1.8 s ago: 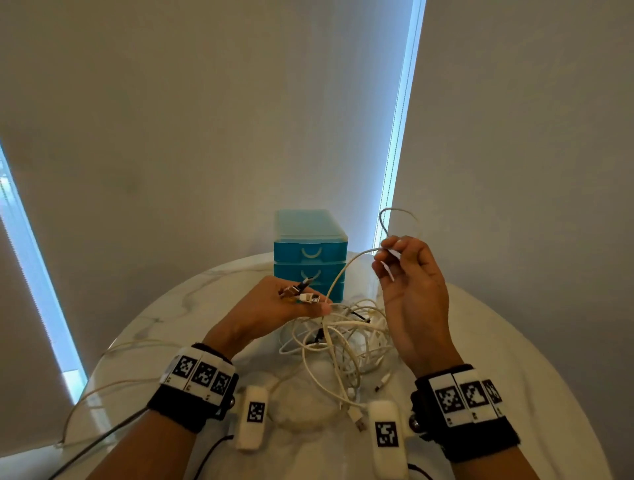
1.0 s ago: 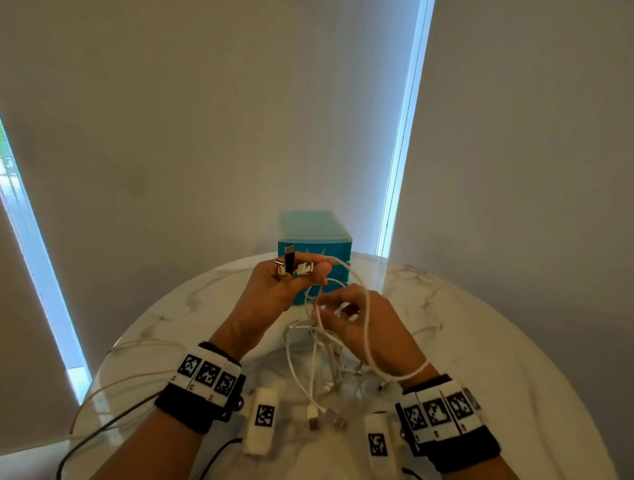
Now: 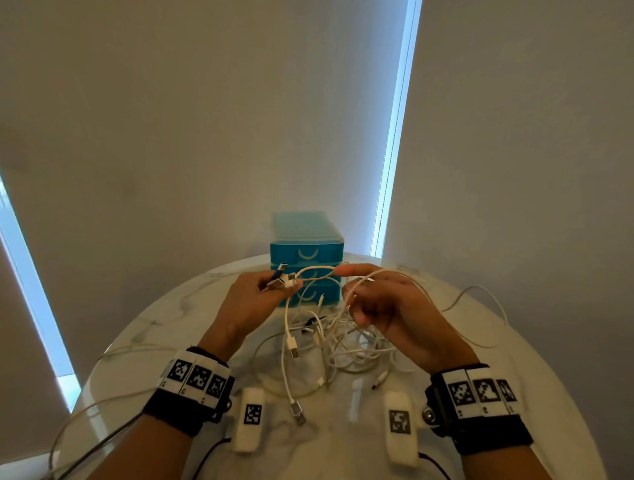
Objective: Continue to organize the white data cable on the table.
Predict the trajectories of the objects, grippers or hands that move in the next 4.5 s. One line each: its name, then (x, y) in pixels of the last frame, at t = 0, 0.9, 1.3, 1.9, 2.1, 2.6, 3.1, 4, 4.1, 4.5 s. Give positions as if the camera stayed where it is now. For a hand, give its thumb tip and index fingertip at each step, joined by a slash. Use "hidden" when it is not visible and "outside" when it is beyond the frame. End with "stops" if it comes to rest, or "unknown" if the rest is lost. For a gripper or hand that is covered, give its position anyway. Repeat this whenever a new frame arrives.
bunch of black and white cables: (277, 278) (301, 285) (256, 257) (282, 267) (269, 259) (272, 267) (269, 258) (273, 263) (289, 275) (312, 286)
thin white data cable: (381, 271) (359, 255) (340, 266) (325, 280) (333, 264) (293, 279) (300, 300) (353, 262) (346, 265) (347, 268)
white USB data cable: (288, 322) (279, 362) stops
left hand: (298, 279)/(299, 281) (326, 289)/(324, 289) (281, 251)/(284, 272) (312, 270)/(306, 286) (299, 251)/(301, 269) (249, 227)/(299, 245) (274, 236)/(291, 261) (304, 258)/(303, 266) (323, 277)/(320, 279) (349, 284)/(346, 282)
right hand: (360, 291)/(341, 274) (389, 254)/(373, 251) (351, 306)/(354, 294) (325, 290)/(323, 279) (341, 271)/(333, 281) (299, 288)/(288, 300) (291, 309)/(294, 311) (356, 264)/(360, 236) (348, 266)/(353, 238) (360, 274)/(342, 238)

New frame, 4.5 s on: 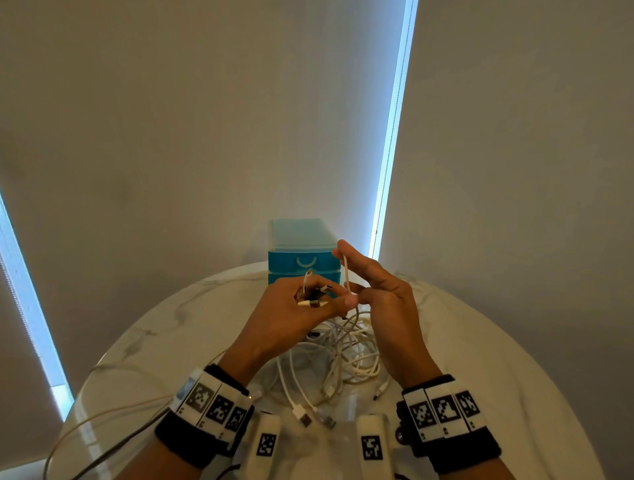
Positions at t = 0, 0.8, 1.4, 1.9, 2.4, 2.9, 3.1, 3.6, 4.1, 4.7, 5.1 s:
bunch of black and white cables: (311, 295) (269, 270) (235, 256) (217, 252) (252, 273) (257, 242) (167, 208) (230, 255) (296, 291) (306, 281) (303, 287)
thin white data cable: (347, 277) (328, 226) (276, 264) (272, 263) (302, 257) (292, 270) (226, 207) (224, 231) (290, 298) (304, 266) (304, 277)
left hand: (348, 293)/(345, 291) (295, 256)/(297, 266) (259, 234)/(272, 247) (228, 227)/(249, 236) (274, 248)/(296, 267) (291, 247)/(284, 264) (198, 209)/(187, 225) (257, 220)/(249, 259) (296, 243)/(317, 286) (282, 240)/(323, 265) (297, 248)/(331, 272)
right hand: (359, 283)/(342, 247) (391, 258)/(372, 256) (322, 300)/(329, 294) (320, 294)/(318, 284) (336, 254)/(323, 254) (327, 306)/(322, 294) (340, 307)/(330, 303) (328, 297)/(322, 292) (318, 286)/(324, 283) (309, 289)/(319, 281) (302, 296)/(320, 286)

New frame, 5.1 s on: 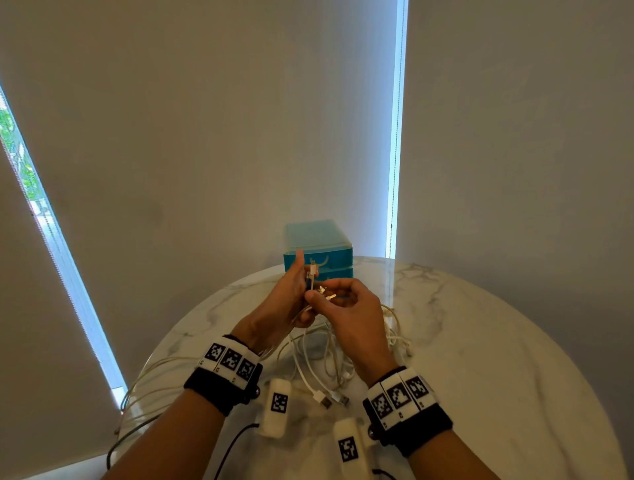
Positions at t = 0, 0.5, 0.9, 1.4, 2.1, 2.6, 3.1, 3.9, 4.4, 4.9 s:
bunch of black and white cables: (313, 285) (321, 287) (320, 285) (325, 284) (271, 280) (258, 289) (279, 295) (287, 303) (296, 313) (269, 288)
white USB data cable: (299, 368) (299, 368) (299, 368) (299, 368) (299, 368) (290, 326) (338, 268) (336, 303) (340, 261) (292, 301)
left hand: (304, 250)/(338, 269) (320, 246)/(335, 288) (304, 236)/(332, 282) (323, 254)/(340, 275) (294, 261)/(284, 287) (257, 261)/(265, 289) (304, 277)/(306, 289) (313, 289)/(316, 309) (310, 278)/(328, 298) (280, 255)/(297, 284)
right hand: (312, 293)/(328, 282) (318, 287)/(334, 275) (317, 288)/(337, 275) (321, 286)/(332, 272) (333, 294)/(337, 292) (292, 294)/(289, 294) (363, 259)/(355, 255) (360, 287)/(352, 302) (367, 268)/(349, 263) (308, 321)/(294, 322)

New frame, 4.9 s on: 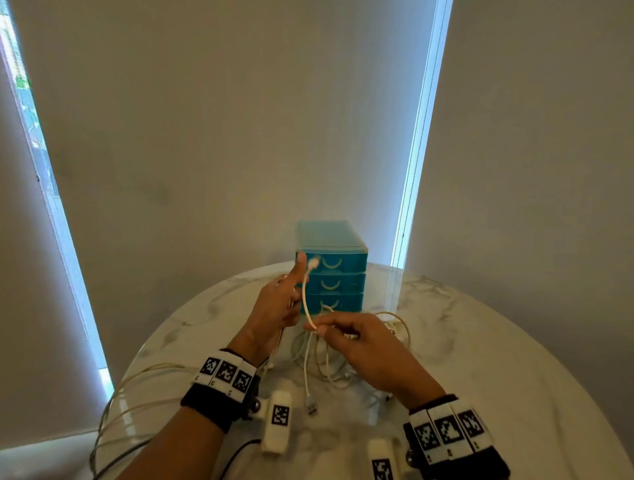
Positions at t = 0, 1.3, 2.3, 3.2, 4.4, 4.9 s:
bunch of black and white cables: (281, 285) (308, 294) (303, 289) (241, 273) (281, 278) (261, 268)
white USB data cable: (305, 302) (339, 324) (354, 261) (307, 276) (323, 284) (315, 243)
left hand: (298, 251)/(310, 284) (342, 283)/(343, 302) (334, 274)/(336, 285) (263, 249)/(265, 256) (311, 256)/(318, 275) (276, 243)/(299, 243)
right hand: (321, 325)/(306, 324) (363, 296)/(361, 290) (383, 281)/(380, 291) (364, 310)/(362, 295) (354, 314)/(359, 302) (323, 309)/(326, 302)

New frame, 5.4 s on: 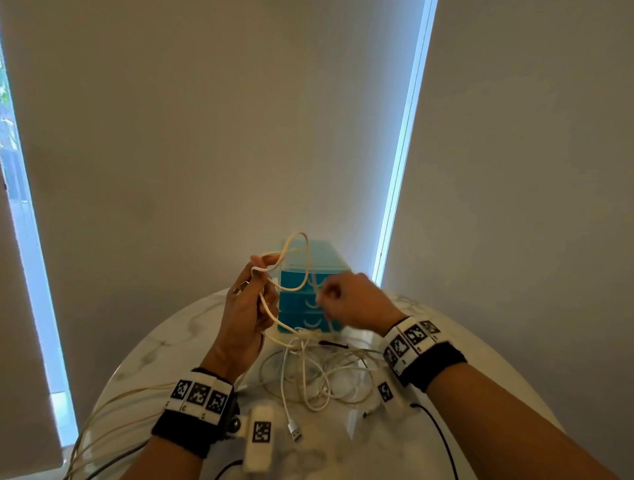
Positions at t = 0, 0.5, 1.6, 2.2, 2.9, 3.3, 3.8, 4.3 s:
bunch of black and white cables: (243, 287) (262, 294) (204, 296) (180, 278) (233, 290) (276, 320) (275, 311) (274, 317)
white USB data cable: (297, 252) (340, 240) (318, 259) (262, 214) (227, 300) (277, 320) hidden hidden
thick white USB cable: (283, 386) (283, 386) (283, 386) (283, 386) (283, 386) (283, 386) (283, 386) (303, 334)
tangle of white cables: (322, 371) (322, 371) (322, 371) (322, 371) (322, 371) (322, 371) (313, 367) (329, 360)
left hand: (256, 264)/(279, 260) (288, 279)/(293, 272) (216, 277)/(210, 275) (218, 268)/(198, 259) (204, 249)/(257, 275) (253, 263)/(307, 300) (306, 299)/(293, 321) (302, 310)/(294, 325)
right hand: (317, 292)/(320, 297) (376, 189)/(375, 207) (425, 251)/(424, 248) (336, 197)/(337, 196) (288, 316)/(282, 307) (288, 308)/(287, 300) (318, 351)/(326, 344) (363, 329)/(363, 320)

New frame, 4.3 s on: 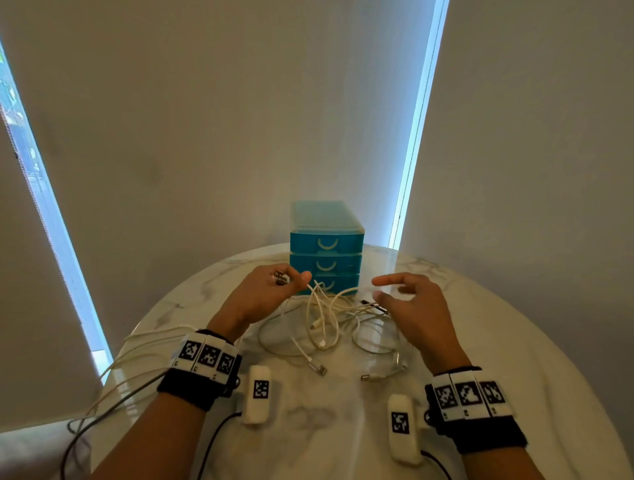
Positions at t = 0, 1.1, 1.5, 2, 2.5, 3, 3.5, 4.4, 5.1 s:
bunch of black and white cables: (281, 278) (295, 278) (280, 262) (259, 260) (288, 265) (267, 249) (300, 277) (275, 258) (300, 278)
thick white USB cable: (315, 297) (346, 237) (337, 230) (328, 217) (331, 274) (345, 259) (322, 266) (347, 213) (371, 257)
tangle of white cables: (339, 322) (349, 321) (343, 318) (346, 336) (346, 336) (346, 336) (346, 336) (353, 328) (346, 340)
left hand: (310, 271)/(303, 287) (332, 267)/(333, 265) (312, 250)/(309, 263) (277, 231)/(288, 237) (325, 258)/(322, 239) (294, 237)/(296, 230) (324, 273)/(333, 274) (309, 240)/(315, 243) (341, 274)/(341, 270)
right hand: (376, 290)/(375, 281) (371, 262)/(370, 258) (363, 272)/(365, 273) (385, 256)/(388, 243) (344, 286)/(342, 276) (390, 253)/(390, 247) (327, 284)/(318, 282) (409, 249)/(407, 250) (366, 256)/(364, 249)

